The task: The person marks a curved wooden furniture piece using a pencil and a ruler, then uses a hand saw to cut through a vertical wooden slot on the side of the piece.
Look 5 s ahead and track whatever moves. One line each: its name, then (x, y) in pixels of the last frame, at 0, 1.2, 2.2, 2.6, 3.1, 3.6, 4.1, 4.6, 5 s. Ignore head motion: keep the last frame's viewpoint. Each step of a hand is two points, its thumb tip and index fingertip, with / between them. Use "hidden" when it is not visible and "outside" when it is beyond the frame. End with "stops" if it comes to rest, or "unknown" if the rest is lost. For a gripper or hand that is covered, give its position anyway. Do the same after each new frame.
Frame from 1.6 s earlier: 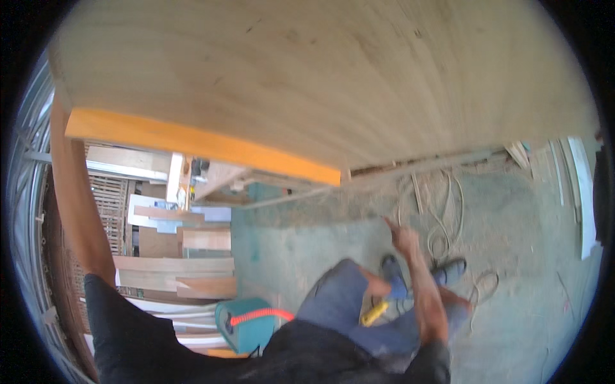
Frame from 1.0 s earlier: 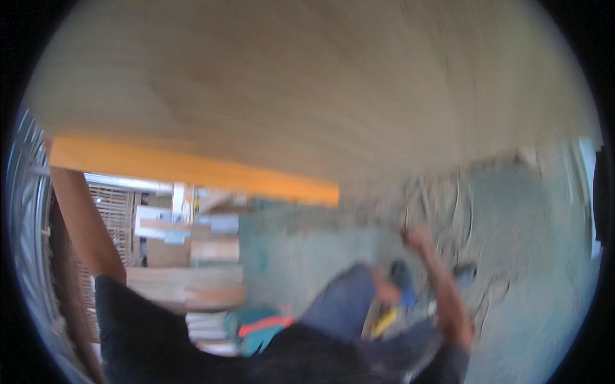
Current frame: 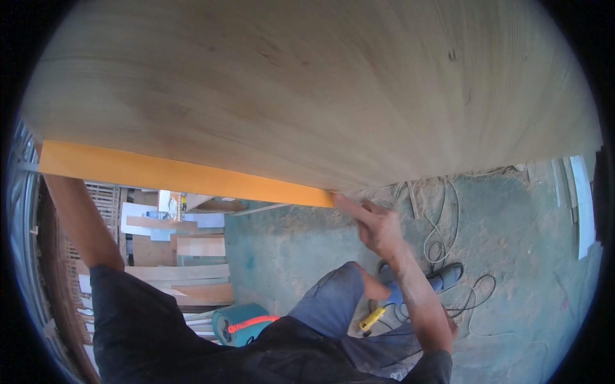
large curved plywood furniture piece: (317, 91) outside hidden hidden hidden hidden hidden hidden hidden
orange carpenter pencil: (343, 201) (169, 174) (98, 113) (173, 124) (135, 112) (316, 165) (117, 111) (123, 113) (162, 111)
left hand: (104, 51)/(126, 35) (107, 3)/outside outside outside outside outside outside stops
right hand: (361, 217)/(340, 195) (214, 205)/(154, 167) (122, 143)/(83, 102) (210, 154)/(158, 115) (170, 149)/(121, 101) (343, 205)/(308, 156) (140, 135)/(100, 96) (160, 141)/(99, 107) (204, 145)/(144, 107)

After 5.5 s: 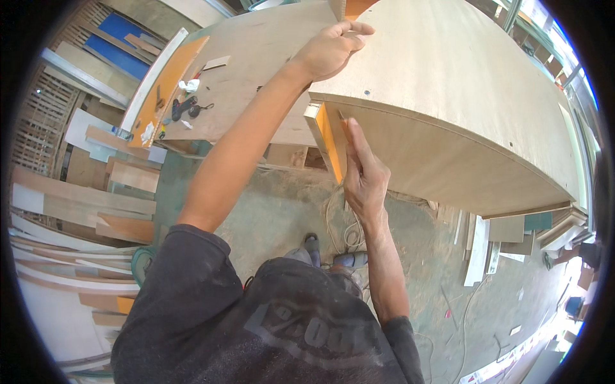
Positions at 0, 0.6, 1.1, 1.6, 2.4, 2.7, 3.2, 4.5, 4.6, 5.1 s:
large curved plywood furniture piece: (442, 110) (438, 108) (443, 110) (446, 111) (430, 99) (445, 112) (442, 106) (422, 88) (416, 88) (429, 87)
orange carpenter pencil: (345, 127) (333, 119) (355, 186) (432, 215) (525, 133) (535, 147) (528, 134) (523, 168) stops
left hand: (362, 42)/(373, 37) (363, 42)/(373, 37) (368, 43)/(377, 38) (310, 69)/(341, 50) (329, 107)/(336, 91) (309, 98)/(320, 87) (276, 99)/(282, 90) (375, 139)/(333, 74) (374, 135)/(329, 80) (378, 120)/(331, 94)
right hand: (352, 150)/(352, 119) (342, 139)/(339, 112) (363, 194)/(358, 173) (432, 209)/(422, 210) (513, 124)/(519, 123) (521, 133)/(526, 129) (515, 124)/(522, 126) (514, 144)/(514, 128) stops

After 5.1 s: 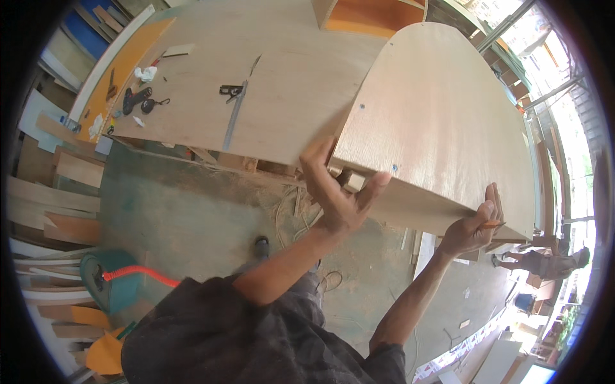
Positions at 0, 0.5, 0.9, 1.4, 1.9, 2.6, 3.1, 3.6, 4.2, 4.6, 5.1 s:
large curved plywood furniture piece: (432, 149) (421, 155) (421, 157) (419, 162) (415, 156) (417, 150) (416, 156) (410, 158) (410, 158) (405, 151) (409, 145)
orange carpenter pencil: (492, 226) (498, 222) (495, 216) (487, 207) (483, 196) (478, 200) (478, 198) (471, 201) (479, 193) (491, 203) (503, 200)
orange-faced wooden strip: (353, 182) (353, 182) (353, 182) (335, 176) (326, 180) (343, 233) (369, 257) (392, 242) (313, 268) (284, 238) hidden
left hand: (386, 185)/(332, 138) (300, 176)/(314, 171) (300, 181)/(303, 176) (328, 195)/(312, 192) (317, 199)/(310, 192) (347, 167)/(312, 161) (332, 171)/(311, 178) (325, 176)/(309, 176) (250, 229)/(245, 230) (263, 247)/(260, 248) (274, 239)/(273, 240)
right hand: (490, 204)/(490, 187) (496, 201)/(492, 182) (491, 197)/(486, 180) (486, 194)/(481, 178) (482, 187)/(480, 175) (480, 189)/(478, 177) (476, 186)/(477, 180) (479, 189)/(472, 184) (478, 187)/(478, 178) (491, 202)/(486, 186) (502, 199)/(502, 183)

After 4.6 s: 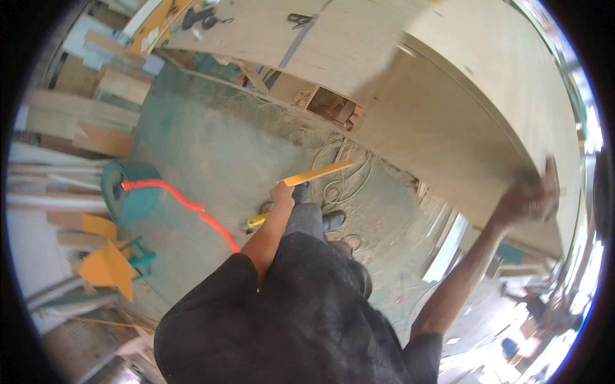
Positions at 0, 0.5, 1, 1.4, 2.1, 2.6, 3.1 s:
orange carpenter pencil: (550, 178) (560, 182) (395, 48) (296, 25) (349, 49) (332, 34) (332, 34)
hand saw with wooden handle: (167, 10) (167, 10) (167, 10) (167, 10) (167, 10) (171, 13) outside
left hand: (293, 182)/(289, 182) (306, 177)/(305, 178) (234, 210)/(232, 211) (232, 122)/(234, 125) (157, 47)/(155, 53) (178, 17)/(173, 24) outside
right hand: (549, 178)/(545, 162) (558, 182)/(559, 169) (568, 210)/(576, 180) (290, 32)/(298, 36) (349, 62)/(359, 61) (221, 142)/(224, 148) (195, 160)/(198, 161)

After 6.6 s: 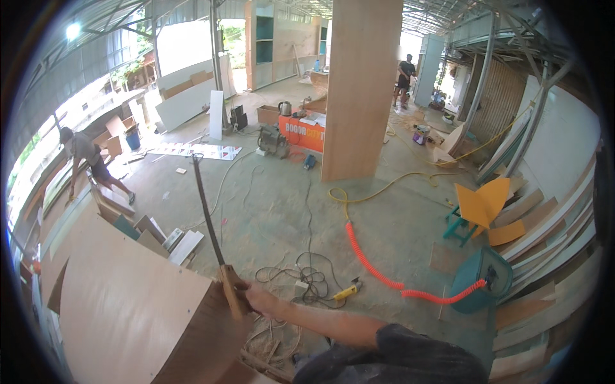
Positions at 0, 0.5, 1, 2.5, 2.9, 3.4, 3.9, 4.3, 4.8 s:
large curved plywood furniture piece: hidden (134, 321) (147, 326) (139, 329) (140, 328) (139, 330) (135, 327) (135, 330) (139, 326)
hand saw with wooden handle: (219, 259) (227, 265) (276, 282) (279, 291) (282, 287) (265, 287) (253, 281) (255, 285) (257, 280)
right hand: (232, 291)/(225, 287) (244, 288)/(235, 279) (302, 301)/(289, 312) (298, 304)/(284, 280) (310, 299)/(294, 275) (289, 300)/(273, 277) (264, 296)/(249, 276) (267, 296)/(252, 275) (277, 294)/(260, 273)

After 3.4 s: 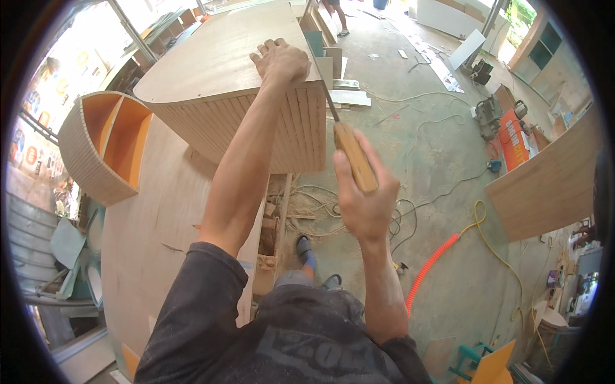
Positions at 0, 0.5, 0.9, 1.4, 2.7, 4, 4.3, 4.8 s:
large curved plywood furniture piece: (235, 86) (237, 81) (235, 82) (240, 86) (241, 107) (219, 78) (212, 83) (209, 88)
hand saw with wooden handle: (339, 125) (340, 113) (337, 118) (344, 119) (439, 97) (265, 96) (266, 98) (264, 102)
left hand: (297, 60)/(279, 47) (298, 60)/(281, 46) (297, 58)/(284, 51) (302, 58)/(289, 49) (183, 98)/(163, 101) (142, 96)/(145, 86) (130, 72)/(129, 76) (144, 70)/(148, 76)
right hand: (338, 155)/(357, 132) (328, 128)/(343, 111) (331, 133)/(346, 114) (341, 145)/(355, 121) (424, 126)/(432, 111) (228, 126)/(236, 102) (237, 137)/(240, 118) (234, 137)/(243, 122)

